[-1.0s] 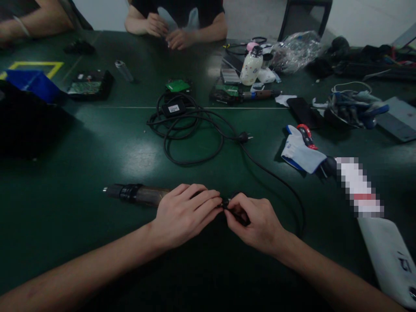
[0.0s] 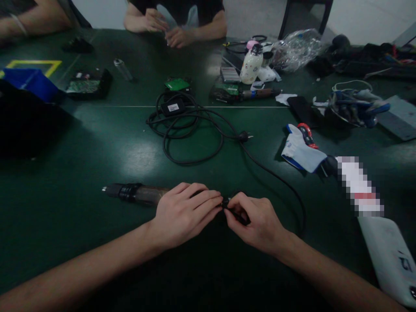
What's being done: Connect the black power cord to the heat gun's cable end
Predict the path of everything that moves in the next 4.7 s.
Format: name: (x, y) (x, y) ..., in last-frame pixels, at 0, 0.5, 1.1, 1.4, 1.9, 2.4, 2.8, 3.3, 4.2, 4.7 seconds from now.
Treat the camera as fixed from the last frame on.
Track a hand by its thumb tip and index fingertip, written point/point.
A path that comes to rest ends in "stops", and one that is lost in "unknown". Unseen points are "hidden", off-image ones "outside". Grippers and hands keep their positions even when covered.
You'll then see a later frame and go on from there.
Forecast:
left hand: (216, 208)/(224, 198) (217, 207)/(223, 198) (217, 211)/(226, 197) (216, 208)/(222, 199) (217, 210)/(225, 197) (218, 212)/(227, 195) (218, 213)/(226, 195) (218, 213)/(227, 191) (216, 207)/(219, 200) (216, 206)/(220, 200)

